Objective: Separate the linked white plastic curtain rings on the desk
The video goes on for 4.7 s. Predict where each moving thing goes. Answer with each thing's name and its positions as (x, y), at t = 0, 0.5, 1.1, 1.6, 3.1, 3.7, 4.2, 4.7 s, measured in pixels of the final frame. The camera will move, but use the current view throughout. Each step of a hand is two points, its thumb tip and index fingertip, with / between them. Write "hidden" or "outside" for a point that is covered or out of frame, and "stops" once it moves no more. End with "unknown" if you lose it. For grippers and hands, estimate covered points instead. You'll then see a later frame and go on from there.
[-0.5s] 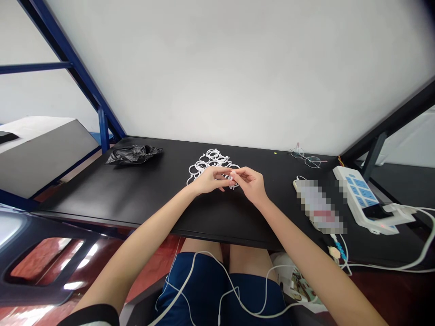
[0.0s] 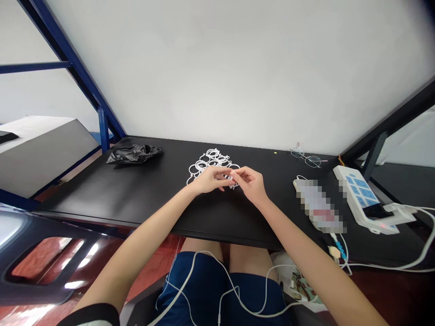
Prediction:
white plastic curtain ring: (230, 176) (230, 175) (229, 174) (254, 158) (259, 167) stops
left hand: (235, 183)/(239, 177) (236, 183)/(239, 174) (233, 172)/(233, 175) (229, 176)/(230, 172) stops
right hand: (233, 174)/(232, 176) (233, 173)/(232, 175) (234, 170)/(234, 171) (258, 160)/(259, 161) (232, 175)/(232, 172) stops

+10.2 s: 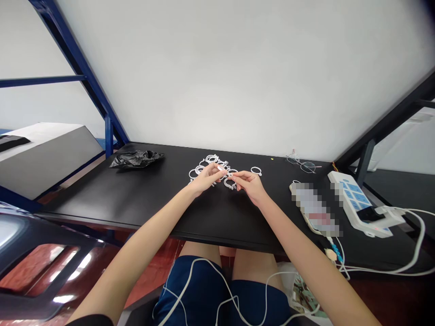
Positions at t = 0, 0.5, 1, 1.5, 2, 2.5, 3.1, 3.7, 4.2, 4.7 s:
white plastic curtain ring: (224, 169) (223, 169) (224, 170) (226, 171) (226, 171) (262, 159) (258, 167) (258, 173) stops
left hand: (227, 171)/(224, 172) (227, 171)/(224, 172) (228, 173)/(224, 172) (228, 179)/(226, 169) (228, 177)/(228, 167) (229, 177)/(228, 174) (228, 187)/(230, 187) (227, 184)/(227, 187) (227, 182)/(226, 184) (226, 180)/(225, 182)
right hand: (231, 178)/(232, 176) (232, 178)/(232, 175) (230, 178)/(231, 176) (230, 178)/(233, 178) (230, 178)/(234, 179) (262, 163)/(265, 166) (262, 170)/(263, 172) (267, 163)/(267, 166) (264, 164)/(263, 166) (270, 172)/(266, 175)

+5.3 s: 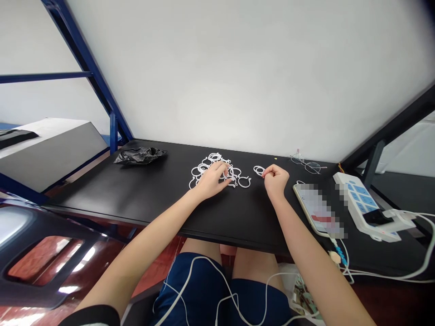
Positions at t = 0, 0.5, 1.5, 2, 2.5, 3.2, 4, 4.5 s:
white plastic curtain ring: hidden hidden hidden hidden hidden hidden (234, 173) (227, 179)
left hand: (229, 179)/(227, 177) (232, 179)/(235, 170) (232, 179)/(235, 177) (229, 172)/(232, 171) (231, 174)/(234, 172) (234, 180)/(242, 170) (233, 176)/(239, 164) (230, 179)/(231, 178)
right hand: (270, 177)/(262, 176) (269, 177)/(263, 177) (270, 177)/(263, 177) (270, 177)/(262, 176) (253, 175)/(246, 178) (231, 177)/(233, 182) (236, 174)/(236, 171) (229, 180)/(228, 182)

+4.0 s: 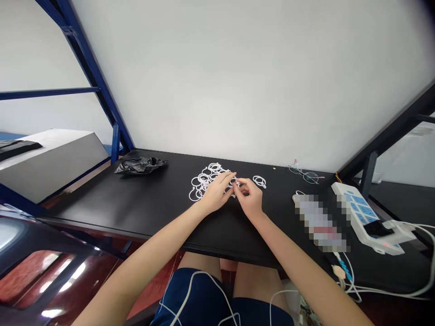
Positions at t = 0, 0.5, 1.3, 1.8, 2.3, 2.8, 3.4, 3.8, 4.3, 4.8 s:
white plastic curtain ring: (233, 184) (226, 190) (225, 190) (224, 189) (225, 191) (226, 191) (226, 190) (227, 189) (232, 184) (232, 183)
left hand: (233, 187)/(239, 175) (230, 189)/(231, 188) (227, 188)/(225, 192) (228, 187)/(226, 189) (227, 189)/(226, 195) (230, 189)/(225, 196) (230, 190)/(227, 196) (230, 186)/(230, 186) (228, 181)/(229, 179) (225, 179)/(227, 177)
right hand: (235, 184)/(236, 181) (229, 190)/(228, 192) (229, 192)/(227, 193) (228, 192)/(226, 192) (227, 192)/(229, 200) (227, 192)/(229, 201) (227, 193)/(230, 203) (235, 188)/(233, 194) (239, 184)/(237, 188) (236, 187)/(235, 183)

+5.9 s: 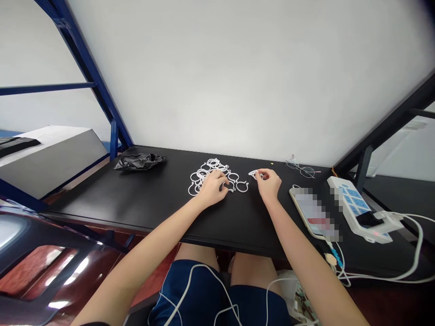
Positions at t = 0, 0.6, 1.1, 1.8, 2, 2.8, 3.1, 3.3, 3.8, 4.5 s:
right hand: (258, 172)/(257, 172) (260, 175)/(256, 173) (249, 179)/(246, 178) (251, 175)/(248, 174) (252, 175)/(249, 173) (242, 177)/(238, 177) (231, 183)/(233, 179) (232, 184)/(231, 179) (232, 182)/(230, 183) (232, 182)/(231, 184)

